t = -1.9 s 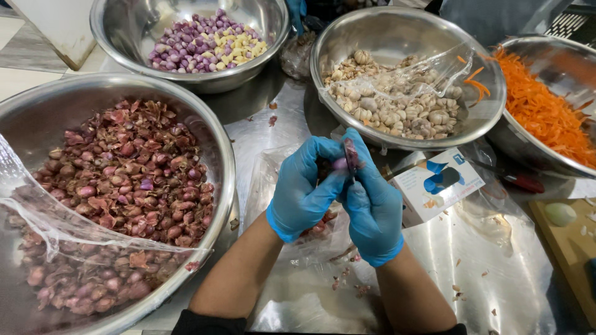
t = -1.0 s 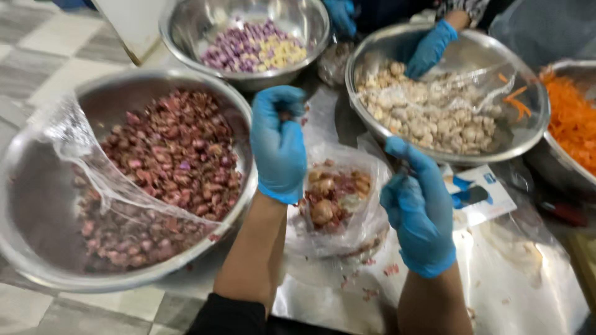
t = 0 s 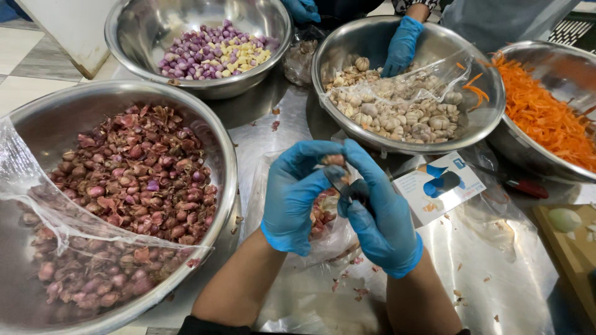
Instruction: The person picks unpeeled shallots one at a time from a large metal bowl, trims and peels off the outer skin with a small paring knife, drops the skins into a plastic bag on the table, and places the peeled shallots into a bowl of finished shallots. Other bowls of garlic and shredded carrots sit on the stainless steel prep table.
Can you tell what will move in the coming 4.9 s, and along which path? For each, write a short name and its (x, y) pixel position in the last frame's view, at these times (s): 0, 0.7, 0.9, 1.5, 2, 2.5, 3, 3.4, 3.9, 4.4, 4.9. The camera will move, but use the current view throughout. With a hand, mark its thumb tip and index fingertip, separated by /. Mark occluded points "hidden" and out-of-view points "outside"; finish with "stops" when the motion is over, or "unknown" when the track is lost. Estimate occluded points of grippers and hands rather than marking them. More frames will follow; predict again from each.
small paring knife: (346, 190) (363, 183) (369, 185) (378, 167) (374, 170) (381, 161) (352, 177) (356, 178) (351, 174) (355, 174) (363, 168)
small reddish shallot: (334, 162) (354, 176) (357, 177) (358, 176) (354, 165) (346, 161) (337, 159) (338, 159) (331, 157) (332, 156) (338, 155)
left hand: (336, 170)/(337, 149) (353, 183)/(349, 165) (354, 184)/(353, 171) (353, 181)/(358, 165) (346, 174)/(354, 151) (340, 173)/(346, 152) (339, 172)/(338, 150) (340, 169)/(340, 147) (334, 165)/(336, 146) (333, 163)/(335, 141) (333, 161)/(342, 140)
right hand: (351, 204)/(357, 154) (366, 194)/(370, 171) (368, 200)/(368, 174) (383, 176)/(371, 172) (380, 174)/(363, 170) (376, 177)/(382, 134) (359, 188)/(353, 143) (351, 189)/(347, 143) (353, 178)/(345, 140) (359, 179)/(344, 148) (369, 175)/(360, 137)

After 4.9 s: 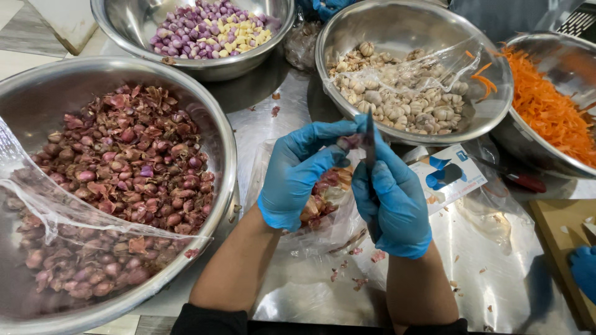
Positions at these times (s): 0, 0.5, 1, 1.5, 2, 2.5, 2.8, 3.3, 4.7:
small paring knife: (371, 158) (359, 163) (356, 158) (370, 149) (360, 158) (356, 161) (366, 153) (360, 158) (365, 161)
small reddish shallot: (346, 143) (341, 143) (340, 141) (343, 138) (347, 148) (344, 151) (349, 148) (349, 150) (355, 163)
left hand: (340, 149)/(350, 127) (334, 145)/(341, 128) (335, 149)/(338, 127) (337, 150)/(337, 124) (346, 162)/(341, 140) (347, 162)/(341, 141) (348, 160)/(344, 139) (347, 163)/(344, 142) (345, 169)/(355, 147)
right hand: (378, 165)/(368, 125) (361, 175)/(354, 135) (360, 168)/(353, 131) (375, 162)/(386, 112) (362, 167)/(360, 122) (356, 175)/(356, 127) (375, 161)/(372, 117) (359, 170)/(358, 127) (370, 172)/(368, 156)

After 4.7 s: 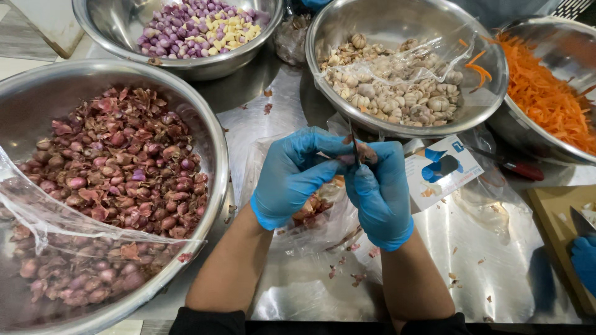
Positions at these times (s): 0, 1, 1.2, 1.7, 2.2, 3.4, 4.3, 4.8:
small paring knife: (357, 156) (345, 152) (350, 153) (353, 148) (352, 156) (356, 154) (367, 141) (364, 145)
small reddish shallot: (346, 159) (338, 145) (336, 142) (337, 133) (339, 145) (337, 138) (347, 140) (344, 141)
left hand: (337, 165)/(346, 143) (335, 152)/(330, 124) (335, 153)/(333, 132) (332, 145)/(331, 118) (339, 158)/(335, 128) (329, 144)/(331, 123) (339, 148)/(343, 127) (342, 146)/(344, 131)
right hand: (362, 168)/(360, 152) (351, 172)/(347, 127) (353, 170)/(349, 131) (362, 158)/(349, 128) (354, 178)/(354, 120) (362, 172)/(375, 108) (367, 154)/(368, 113) (365, 159)/(363, 117)

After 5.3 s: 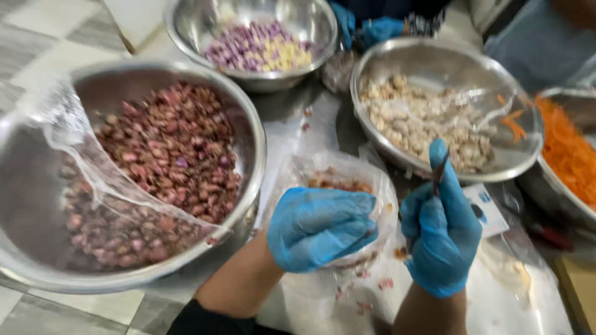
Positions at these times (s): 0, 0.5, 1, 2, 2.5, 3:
small paring knife: (438, 181) (394, 195) (351, 208) (358, 200) stops
handful of unpeeled shallots: hidden hidden hidden (196, 171) (210, 153) (168, 143)
left hand: (367, 245)/(355, 211) (204, 147)/(189, 135) (209, 210)/(201, 185) (209, 168)/(210, 180) (212, 140)/(215, 132) (137, 112)/(177, 119)
right hand: (425, 201)/(437, 156) (395, 209)/(396, 166) (363, 224)/(364, 176) (369, 217)/(372, 170) (364, 212)/(371, 165) (363, 216)/(364, 172)

